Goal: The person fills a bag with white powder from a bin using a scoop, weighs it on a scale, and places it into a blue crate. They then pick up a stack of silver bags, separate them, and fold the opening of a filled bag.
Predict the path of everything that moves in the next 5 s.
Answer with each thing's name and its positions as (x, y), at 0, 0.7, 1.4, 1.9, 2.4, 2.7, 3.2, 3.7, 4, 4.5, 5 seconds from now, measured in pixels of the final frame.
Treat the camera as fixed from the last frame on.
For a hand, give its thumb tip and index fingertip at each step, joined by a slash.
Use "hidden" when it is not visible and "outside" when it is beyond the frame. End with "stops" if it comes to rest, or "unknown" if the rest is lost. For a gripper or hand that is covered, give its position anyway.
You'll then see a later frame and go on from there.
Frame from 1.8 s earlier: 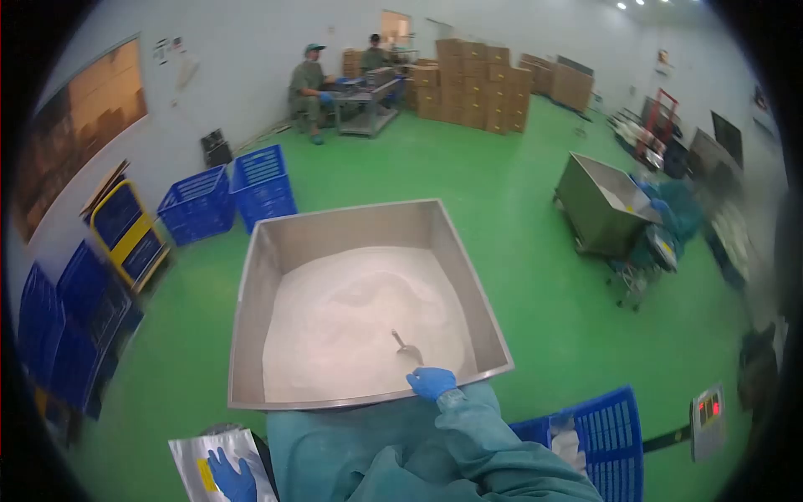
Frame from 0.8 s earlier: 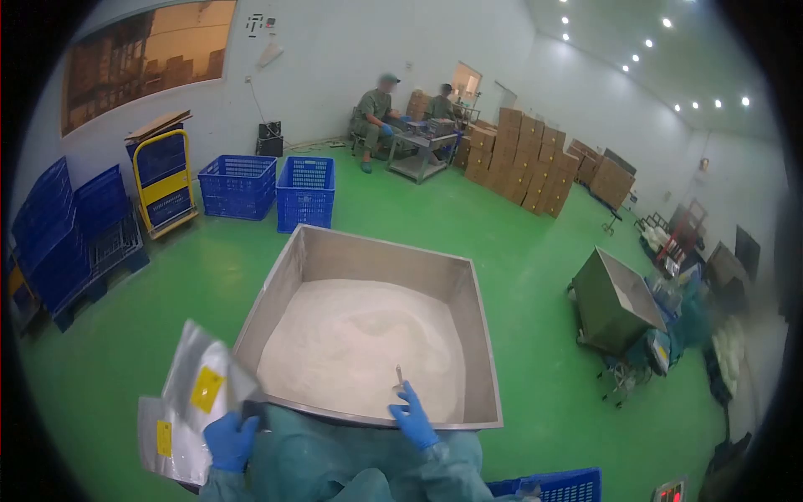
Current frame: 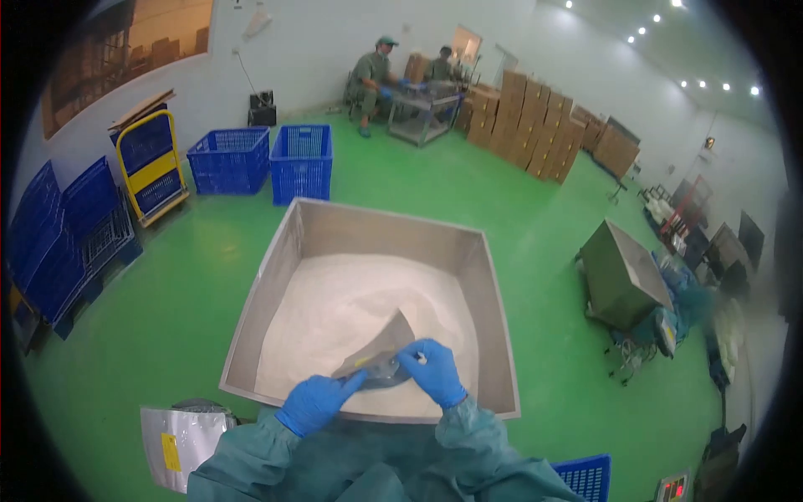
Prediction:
silver foil bag with yellow label: (378, 355) (306, 344) (312, 340) (308, 353) (290, 342) (292, 344) (317, 336) (323, 341) (326, 347) (346, 346) (344, 347)
metal scoop: (418, 377) (417, 378) (433, 341) (428, 322) (371, 313) (378, 349) (413, 365) (411, 380) (403, 334) (422, 317) (411, 393)
left hand: (340, 397)/(359, 379) (286, 373)/(290, 371) (294, 379)/(300, 371) (307, 393)/(308, 388) (306, 379)/(301, 375) (309, 380)/(304, 378) (308, 363)/(308, 360) (346, 357)/(343, 357) (355, 364)/(353, 365) (337, 357)/(336, 350) (338, 358)/(339, 343)
right hand: (400, 358)/(402, 355) (415, 374)/(414, 371) (421, 354)/(425, 354) (445, 314)/(443, 312) (375, 314)/(378, 310) (398, 341)/(387, 337) (414, 376)/(414, 374) (437, 374)/(437, 375) (432, 324)/(437, 324) (439, 315)/(435, 307) (425, 383)/(424, 387)

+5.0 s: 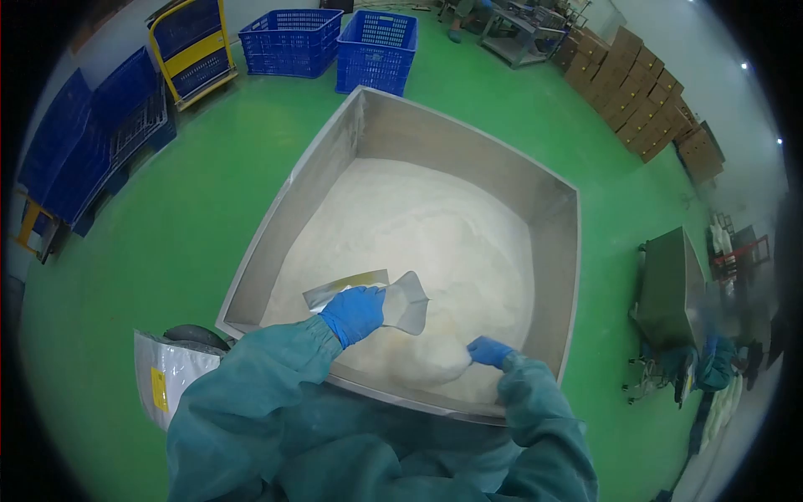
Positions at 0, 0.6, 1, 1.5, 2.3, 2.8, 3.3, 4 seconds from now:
silver foil bag with yellow label: (384, 299) (381, 302) (376, 299) (373, 298) (389, 300) (455, 334) (491, 434) hidden
metal scoop: (444, 359) (443, 264) (445, 318) (474, 330) (455, 328) stops
left hand: (373, 312)/(379, 292) (364, 317)/(368, 300) (360, 318)/(368, 295) (359, 318)/(360, 314) (353, 310)/(352, 308) (383, 347)/(394, 345) (460, 400)/(463, 398) (438, 356)/(472, 327)
right hand: (465, 355)/(461, 357) (474, 276)/(465, 259) (440, 342)/(441, 338) (506, 326)/(511, 328) (422, 304)/(431, 312) (505, 358)/(503, 364) (524, 455)/(551, 419) unknown

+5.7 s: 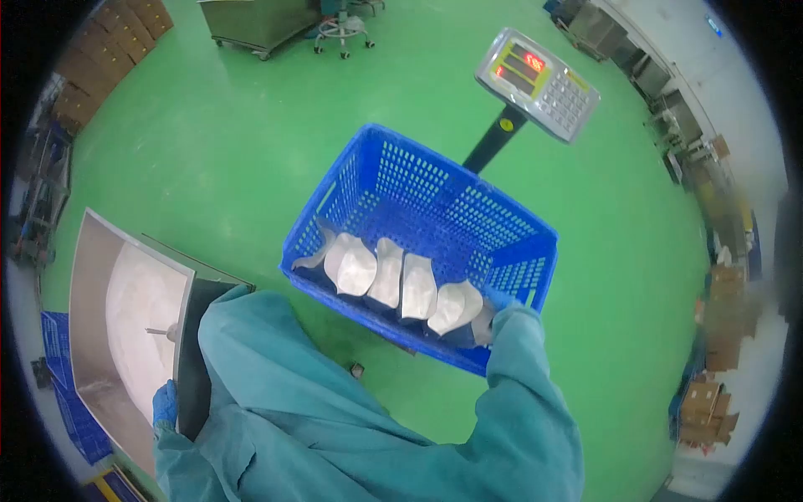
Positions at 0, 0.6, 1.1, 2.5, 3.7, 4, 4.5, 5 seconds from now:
silver foil bag with yellow label: (483, 323) (476, 326) (477, 310) (458, 314) stops
left hand: (170, 382)/(173, 389) (249, 291)/(240, 266) (292, 253)/(286, 254) (183, 393)/(178, 395) (186, 426)/(186, 423) (191, 419)/(190, 413) (186, 412)/(186, 403) (193, 408)/(192, 399)
right hand: (483, 286)/(480, 283) (470, 289)/(466, 285) (460, 299)/(455, 294) (223, 348)/(219, 340) (174, 364)/(185, 356) (186, 320)/(184, 302) (171, 372)/(178, 370) (144, 257)/(144, 266)

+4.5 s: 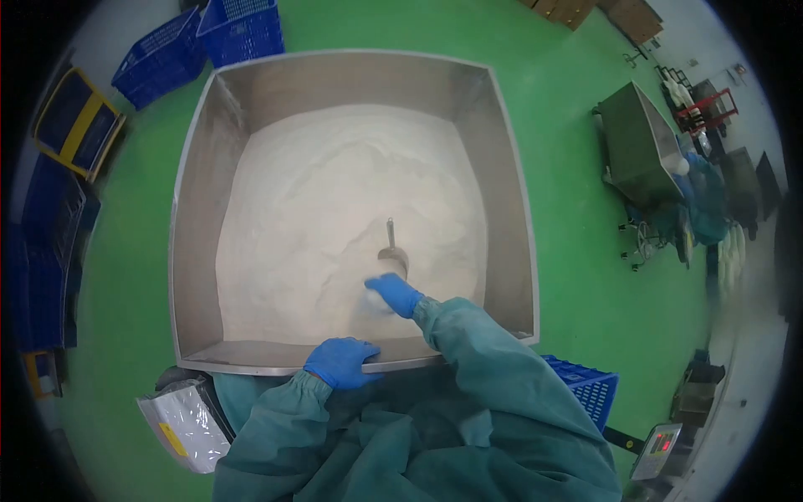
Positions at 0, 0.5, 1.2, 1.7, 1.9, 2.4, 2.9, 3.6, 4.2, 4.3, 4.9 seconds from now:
left hand: (380, 376)/(373, 355) (373, 366)/(365, 344) (354, 352)/(356, 345) (353, 353)/(355, 344) (362, 359)/(364, 349) (363, 366)/(350, 352) (369, 370)/(362, 355) (365, 367)/(360, 352) (350, 345)/(337, 335) (353, 343)/(334, 333) (351, 344)/(331, 339)
right hand: (369, 289)/(369, 290) (577, 316)/(571, 320) (548, 480)/(545, 478) (542, 481)/(541, 479) (559, 461)/(558, 460) (518, 279)/(516, 273) (420, 300)/(422, 295) (403, 268)/(407, 273) (588, 409)/(581, 416) (580, 448)/(575, 451) (541, 475)/(541, 473)

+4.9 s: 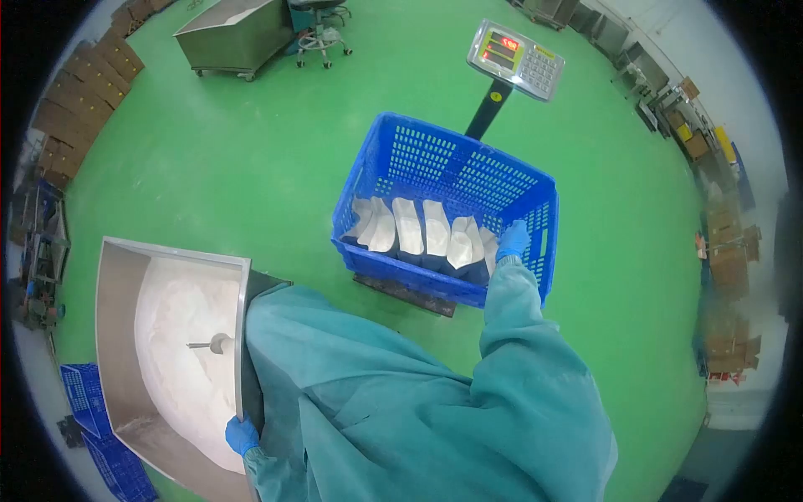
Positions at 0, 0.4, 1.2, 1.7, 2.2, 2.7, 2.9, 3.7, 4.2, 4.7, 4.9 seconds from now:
stack of silver foil bags: outside outside outside outside outside outside outside (302, 478) (302, 469) (310, 460) (301, 460)
left hand: (244, 412)/(242, 423) (246, 419)/(243, 426) outside outside outside outside outside (330, 468)/(320, 465) (298, 496)/(291, 495) outside outside
right hand: (506, 223)/(504, 222) (290, 212)/(291, 217) (216, 357)/(222, 348) (218, 360)/(224, 353) (219, 364)/(225, 354) (221, 362)/(227, 353) (223, 361)/(230, 352) (243, 410)/(234, 402) (282, 429)/(287, 418) (267, 453)/(254, 414) (268, 447)/(246, 416)

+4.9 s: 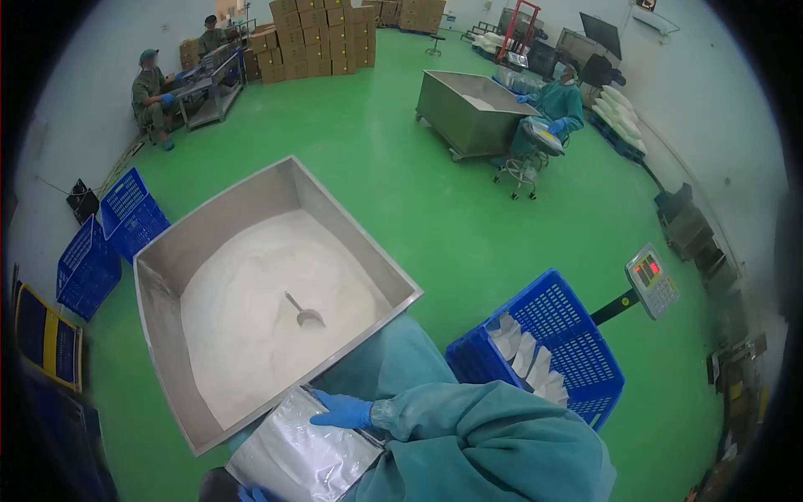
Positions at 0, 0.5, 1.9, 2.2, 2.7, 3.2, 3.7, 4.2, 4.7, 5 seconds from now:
stack of silver foil bags: (301, 452) (314, 446) (310, 447) (309, 448) (312, 448) (307, 449) (309, 449) (316, 447) stops
left hand: (253, 486)/(247, 482) (285, 400)/(278, 408) (281, 399)/(277, 402) (282, 398)/(277, 402) (282, 397)/(277, 403) (286, 398)/(282, 402) (292, 401)/(285, 401) (310, 383)/(307, 386) (306, 384)/(304, 388) (312, 388)/(305, 392)
right hand: (313, 421)/(311, 385) (314, 413)/(305, 376) (303, 376)/(301, 373) (309, 371)/(306, 365) (312, 376)/(316, 380) (317, 386)/(305, 373) (322, 392)/(312, 383) (323, 394)/(319, 391) stops

